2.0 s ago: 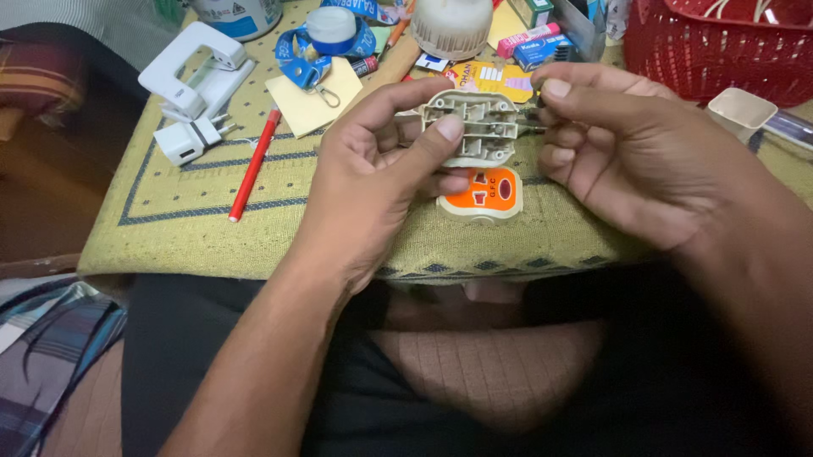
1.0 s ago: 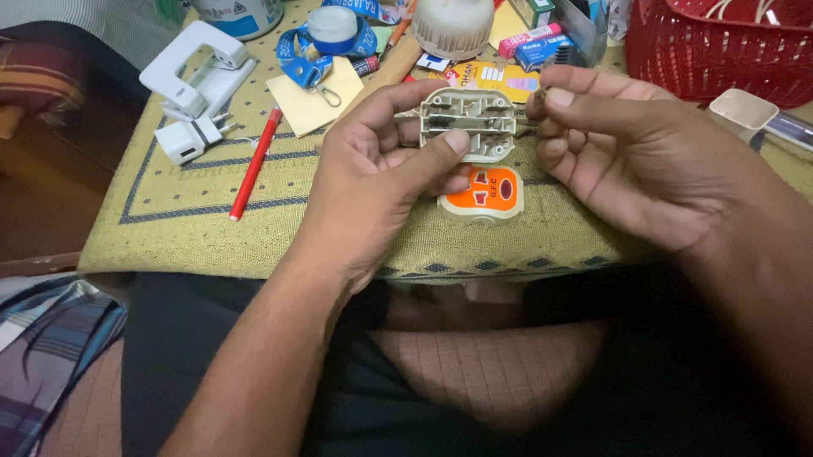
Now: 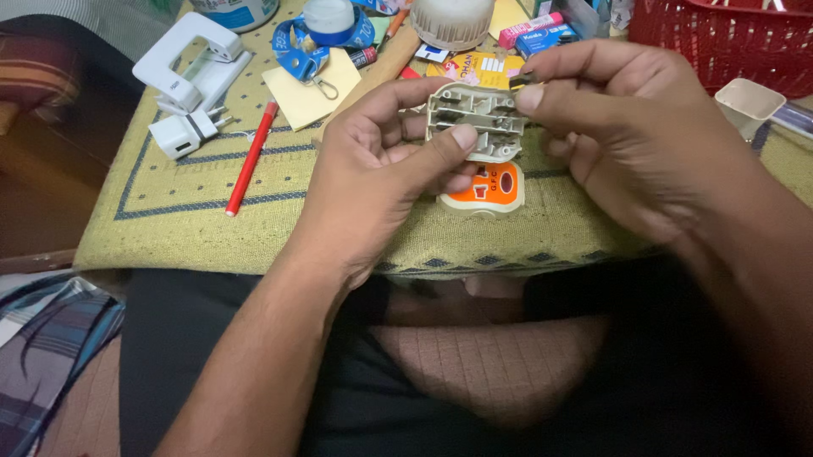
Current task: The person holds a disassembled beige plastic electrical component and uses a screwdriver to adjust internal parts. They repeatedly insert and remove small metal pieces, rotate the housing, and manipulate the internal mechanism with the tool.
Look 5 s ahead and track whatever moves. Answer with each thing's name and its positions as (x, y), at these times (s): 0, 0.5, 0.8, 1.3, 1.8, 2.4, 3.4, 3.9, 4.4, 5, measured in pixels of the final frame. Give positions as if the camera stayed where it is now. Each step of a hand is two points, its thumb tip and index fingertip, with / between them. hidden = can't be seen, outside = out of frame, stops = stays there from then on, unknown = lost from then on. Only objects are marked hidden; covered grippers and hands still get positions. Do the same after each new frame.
beige plastic adapter housing: (475, 122) (476, 124) (477, 125) (475, 124) (473, 124) (471, 113) (466, 115) (462, 109) (457, 97) (462, 101)
small brass contact clip: (521, 80) (500, 104) (500, 113) (493, 109) (486, 101) (469, 91) (464, 93) (460, 88) (448, 72) (457, 78)
left hand: (466, 134)/(457, 86) (470, 139)/(460, 85) (474, 143)/(467, 87) (471, 141)/(464, 88) (466, 141)/(460, 86) (446, 125)/(451, 100) (453, 131)/(446, 90) (449, 125)/(440, 67) (419, 93)/(444, 88) (439, 108)/(442, 77)
right hand: (533, 97)/(528, 76) (499, 130)/(498, 102) (506, 137)/(499, 108) (501, 132)/(492, 99) (509, 104)/(498, 80) (603, 59)/(576, 53) (595, 72)/(580, 63) (650, 48)/(638, 44) (688, 56)/(669, 34) (644, 51)/(623, 35)

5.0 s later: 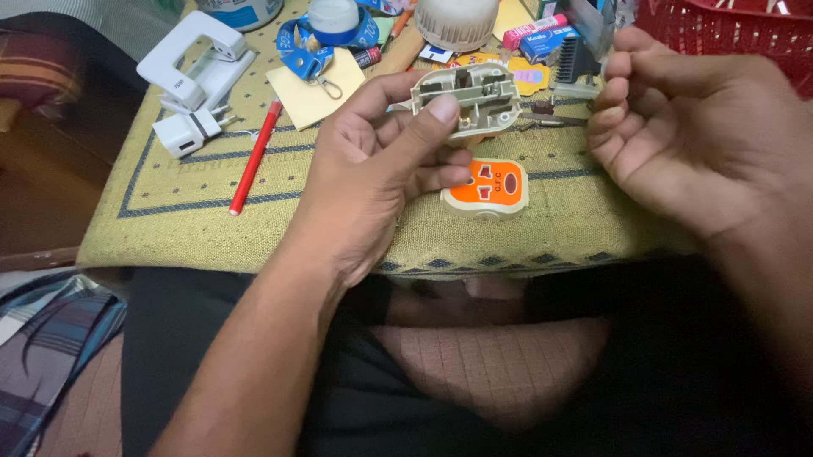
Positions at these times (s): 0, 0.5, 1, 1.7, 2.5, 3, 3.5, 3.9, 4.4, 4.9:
beige plastic adapter housing: (467, 102) (477, 110) (475, 114) (473, 119) (476, 119) (478, 119) (478, 114) (476, 114) (480, 122) (481, 116)
small brass contact clip: (462, 79) (475, 87) (480, 91) (482, 94) (485, 98) (487, 96) (488, 97) (486, 95) stops
left hand: (444, 108)/(447, 78) (469, 124)/(458, 77) (471, 130)/(462, 87) (474, 134)/(465, 89) (473, 133)/(462, 84) (476, 135)/(465, 83) (475, 138)/(462, 80) (476, 141)/(461, 74) (473, 149)/(464, 86) (463, 132)/(461, 88)
right hand: (649, 53)/(628, 37) (573, 56)/(567, 46) (507, 93)/(511, 67) (505, 114)/(493, 100) (500, 116)/(499, 92) (507, 113)/(508, 96) (506, 116)/(513, 93) (503, 118)/(514, 96) (506, 116)/(522, 102) (516, 90)/(497, 82)

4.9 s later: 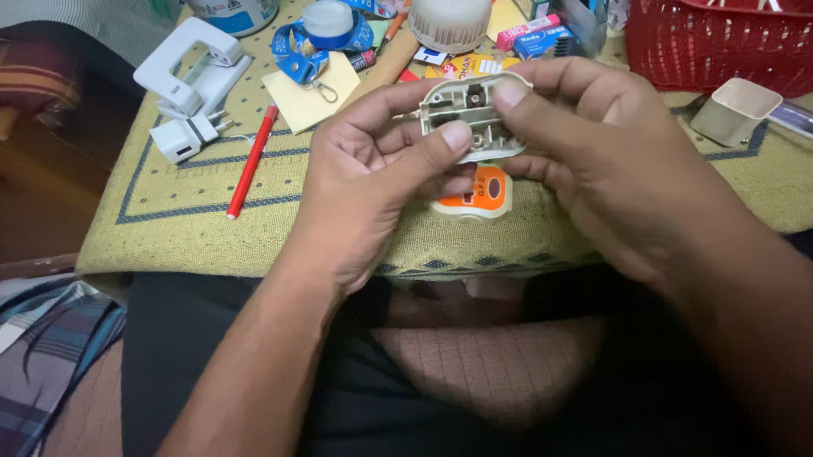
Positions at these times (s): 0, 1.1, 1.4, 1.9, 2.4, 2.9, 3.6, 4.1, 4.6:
beige plastic adapter housing: (474, 118) (461, 107) (457, 104) (443, 99) (425, 70) (425, 81) (415, 71) stops
red plastic basket with odds and ends: (724, 41) (724, 41) (724, 41) outside outside (667, 71) outside outside outside
small brass contact clip: (475, 95) (461, 91) (448, 79) (437, 73) (413, 43) (419, 57) (404, 50) stops
left hand: (456, 135)/(453, 91) (438, 114)/(436, 84) (414, 97)/(438, 109) (407, 91)/(424, 102) (383, 65)/(403, 73) (396, 83)/(414, 76) (389, 79)/(402, 71) (392, 79)/(404, 78) (394, 83)/(399, 68)
right hand: (506, 93)/(489, 84) (482, 170)/(463, 144) (534, 133)/(528, 91) (718, 54)/(762, 8) (706, 128)/(715, 86) outside (774, 9)/outside outside outside

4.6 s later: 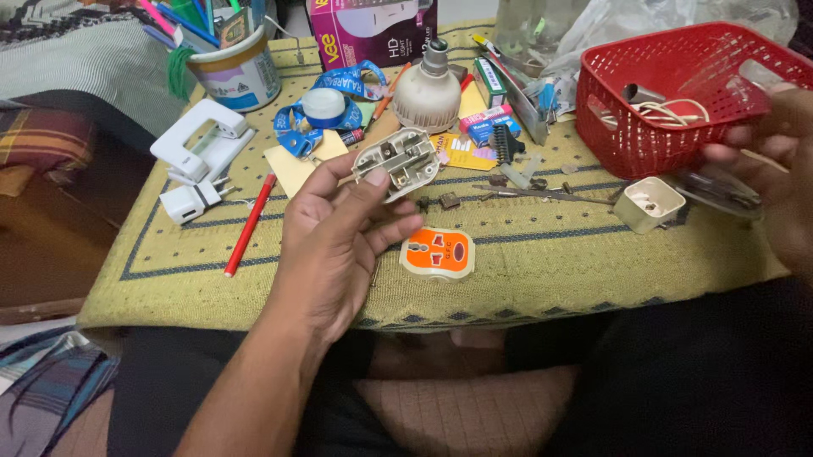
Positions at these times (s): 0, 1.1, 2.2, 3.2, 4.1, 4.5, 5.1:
beige plastic adapter housing: (396, 164) (369, 154) (369, 155) (338, 162) (422, 179) (424, 181) (414, 177)
orange and beige socket cover: (437, 251) (437, 251) (462, 203) (489, 232) stops
red plastic basket with odds and ends: (686, 99) (637, 142) stops
small brass contact clip: (387, 150) (359, 141) (359, 142) (327, 148) (413, 165) (416, 169) (404, 165)
thin metal screw: (376, 270) (376, 270) (376, 270) hidden (499, 163) (458, 168) hidden
left hand: (376, 173)/(382, 158) (342, 163)/(350, 160) (341, 165)/(349, 163) (316, 173)/(304, 133) (429, 206)/(414, 172) (432, 218)/(405, 164) (420, 202)/(398, 162)
right hand: (768, 108)/(742, 122) (564, 202)/(565, 187) (469, 236)/(490, 194) (379, 306)/(366, 291) (502, 167)/(494, 145) (466, 185)/(462, 166) (569, 137)/(565, 131)

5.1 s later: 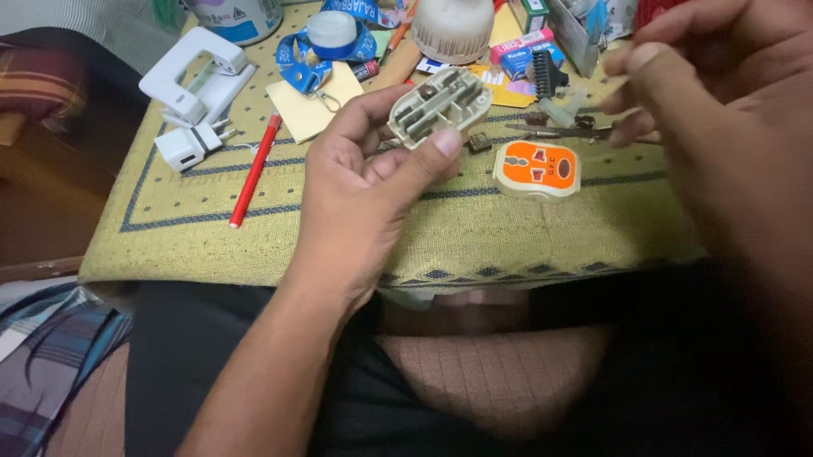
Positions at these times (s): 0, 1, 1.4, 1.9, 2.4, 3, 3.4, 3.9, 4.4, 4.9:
beige plastic adapter housing: (441, 107) (361, 80) (347, 89) (351, 85) (380, 91) (470, 113) (472, 119) (475, 118) (472, 118) (468, 114)
orange and beige socket cover: (537, 168) (537, 168) (531, 169) (494, 181) stops
small brass contact clip: (428, 91) hidden hidden hidden (366, 76) (459, 96) (462, 101) (467, 100) (465, 100) (461, 96)
small brass contact clip: (584, 122) (584, 122) (585, 119) (586, 115) (587, 112) (587, 89) (550, 101) (543, 112) (543, 120) (529, 113)
left hand: (449, 137)/(420, 91) (355, 93)/(355, 78) (351, 100)/(330, 73) (357, 101)/(337, 79) (388, 119)/(355, 79) (486, 153)/(449, 88) (481, 156)/(449, 100) (479, 163)/(447, 86) (482, 165)/(453, 75) (480, 165)/(452, 75)
right hand: (646, 46)/(641, 39) (608, 126)/(607, 121) (523, 199)/(535, 168) (580, 143)/(581, 111) (602, 121)/(609, 102) (588, 102)/(593, 94) (557, 116)/(542, 86) (543, 134)/(547, 102) (537, 140)/(564, 116) (542, 129)/(537, 103)

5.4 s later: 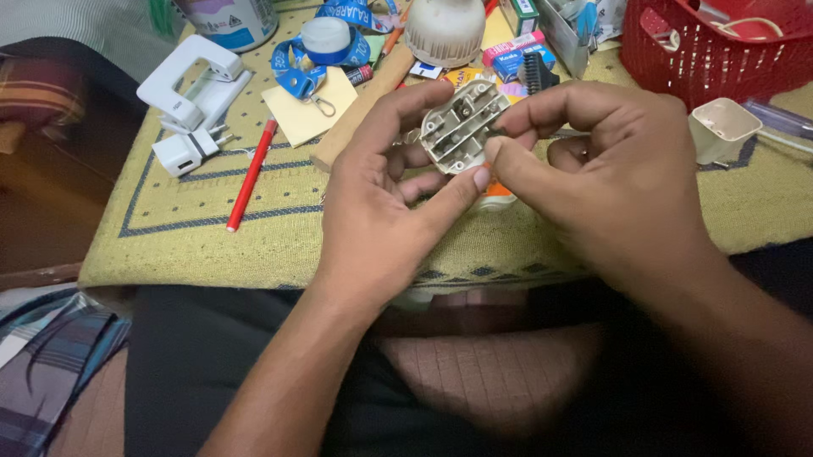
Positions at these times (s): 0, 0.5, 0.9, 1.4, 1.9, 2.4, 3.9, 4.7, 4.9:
small brass contact clip: (460, 110) (459, 113) (457, 110) (456, 112) (460, 118) (444, 100) (463, 104) (452, 119) (465, 129)
small brass contact clip: (493, 133) (482, 139) (481, 139) (479, 141) (471, 135) (463, 129) (479, 135) (473, 143) (477, 163)
left hand: (483, 179)/(448, 88) (481, 182)/(448, 94) (479, 179)/(442, 92) (484, 182)/(443, 94) (479, 181)/(451, 97) (462, 161)/(434, 86) (470, 164)/(455, 95) (452, 150)/(459, 114) (461, 155)/(465, 115)
right hand: (496, 149)/(500, 133) (489, 156)/(496, 130) (494, 135)/(507, 139) (494, 135)/(494, 139) (486, 133)/(515, 132) (540, 95)/(549, 106) (476, 146)/(462, 163) (468, 166)/(456, 160) (478, 139)/(460, 124)

